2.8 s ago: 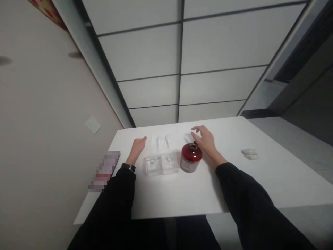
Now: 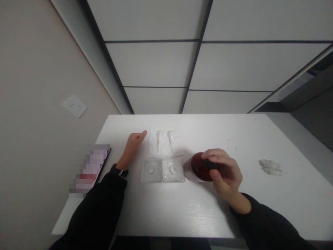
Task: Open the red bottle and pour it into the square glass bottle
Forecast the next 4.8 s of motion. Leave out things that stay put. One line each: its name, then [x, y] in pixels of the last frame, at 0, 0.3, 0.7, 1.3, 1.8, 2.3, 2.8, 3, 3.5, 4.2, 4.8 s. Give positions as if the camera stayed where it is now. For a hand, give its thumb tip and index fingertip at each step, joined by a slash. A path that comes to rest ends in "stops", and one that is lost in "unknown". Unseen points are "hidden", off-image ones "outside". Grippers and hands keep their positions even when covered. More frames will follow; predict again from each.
white pump head with tube: [160, 136] [160, 136] [160, 136] [160, 136] [160, 136] [160, 136] [160, 136] [160, 136] [160, 136] [158, 137] [143, 130]
left hand: [146, 132]/[137, 141] [146, 132]/[137, 140] [146, 132]/[137, 140] [146, 132]/[137, 140] [146, 132]/[137, 140] [147, 132]/[137, 140] [147, 132]/[137, 140] [147, 132]/[137, 139] [147, 131]/[143, 140] [159, 139]/[161, 133] [147, 132]/[145, 123]
right hand: [211, 171]/[207, 160] [207, 171]/[204, 161] [212, 173]/[206, 172] [204, 174]/[203, 164] [204, 173]/[207, 161] [201, 172]/[205, 162] [207, 175]/[205, 163] [213, 173]/[197, 163] [203, 170]/[202, 161] [216, 137]/[204, 138] [215, 130]/[205, 134]

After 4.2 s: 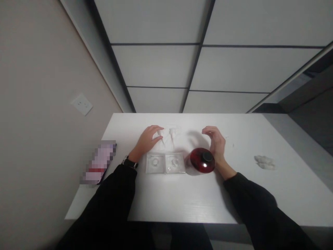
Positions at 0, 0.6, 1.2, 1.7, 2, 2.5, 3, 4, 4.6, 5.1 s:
white pump head with tube: [160, 134] [147, 128] [139, 148] [122, 142] [127, 150] [148, 158] [154, 164] [159, 162] stops
left hand: [162, 136]/[163, 130] [150, 128]/[148, 120] [142, 155]/[137, 138] [131, 148]/[132, 121] [135, 150]/[122, 137] [152, 164]/[148, 153] [159, 163]/[158, 160] [162, 167]/[154, 159] [159, 169]/[159, 159] [171, 175]/[157, 158]
right hand: [215, 133]/[203, 135] [214, 127]/[205, 132] [210, 132]/[203, 137] [206, 134]/[202, 137] [204, 134]/[201, 138] [205, 133]/[202, 138] [204, 134]/[203, 139] [202, 137]/[203, 141] [200, 138]/[203, 142] [199, 136]/[202, 141]

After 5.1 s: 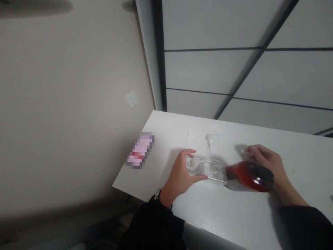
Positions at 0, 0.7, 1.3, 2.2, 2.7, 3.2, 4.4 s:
white pump head with tube: [210, 139] [210, 139] [210, 139] [210, 139] [210, 139] [210, 131] [220, 155]
left hand: [208, 178]/[195, 156] [203, 173]/[195, 155] [195, 164]/[194, 155] [195, 164]/[191, 159] [198, 174]/[192, 154] [219, 135]/[213, 128] [232, 162]/[230, 155]
right hand: [247, 146]/[247, 153] [249, 145]/[245, 150] [263, 148]/[239, 154] [259, 153]/[228, 158] [259, 152]/[227, 160] [273, 147]/[235, 154] [268, 142]/[237, 147]

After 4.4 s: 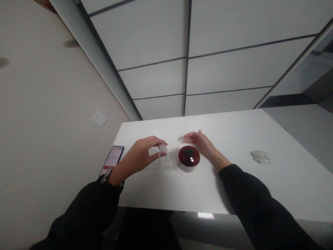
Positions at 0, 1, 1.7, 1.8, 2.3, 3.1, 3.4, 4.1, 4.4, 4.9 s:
white pump head with tube: [162, 149] [170, 155] [171, 155] [171, 157] [171, 155] [170, 155] [172, 156] [172, 157] stops
left hand: [166, 153]/[166, 148] [171, 162]/[174, 138] [170, 161]/[173, 139] [167, 162]/[179, 143] [169, 162]/[171, 136] [169, 159]/[168, 138] [172, 162]/[170, 140] [173, 162]/[175, 144] [173, 165]/[174, 141] [162, 169]/[155, 154]
right hand: [198, 130]/[185, 138] [197, 131]/[184, 140] [197, 130]/[183, 140] [198, 130]/[183, 140] [197, 131]/[183, 140] [193, 138]/[176, 153] [193, 137]/[176, 155] stops

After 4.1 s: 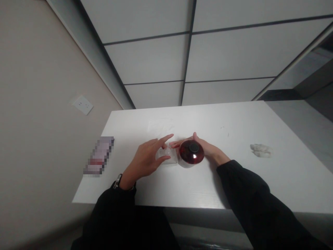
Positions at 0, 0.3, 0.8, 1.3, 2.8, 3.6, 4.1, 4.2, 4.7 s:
white pump head with tube: hidden hidden [146, 158] [146, 158] [145, 158] [139, 147] [137, 142] [133, 137] [152, 125]
left hand: [170, 157]/[172, 136] [169, 160]/[171, 133] [156, 164]/[149, 147] [157, 164]/[152, 151] [156, 167]/[149, 148] [145, 150]/[137, 141] [143, 147]/[135, 137] [140, 141]/[131, 129] [157, 126]/[156, 122]
right hand: [193, 132]/[173, 150] [194, 132]/[174, 150] [195, 131]/[174, 150] [193, 132]/[175, 151] [194, 132]/[176, 151] [194, 128]/[171, 144] [194, 128]/[171, 143] [194, 128]/[171, 143] [199, 127]/[175, 148]

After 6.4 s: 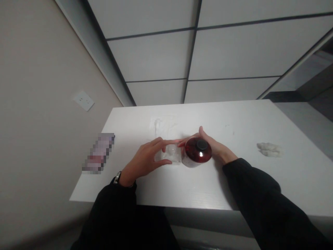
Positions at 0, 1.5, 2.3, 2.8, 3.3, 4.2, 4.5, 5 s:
white pump head with tube: [172, 149] [171, 150] [168, 140] [171, 117] [185, 122] stops
left hand: [171, 161]/[176, 143] [174, 160]/[176, 133] [172, 146]/[167, 133] [172, 120]/[172, 116] [194, 135]/[200, 124] [201, 151]/[227, 158] [207, 153]/[202, 142] [200, 157]/[199, 142]
right hand: [199, 124]/[181, 148] [199, 125]/[180, 150] [206, 127]/[178, 144] [214, 127]/[183, 132] [219, 140]/[188, 132] [207, 156]/[186, 140] [215, 155]/[189, 141] [219, 156]/[189, 142]

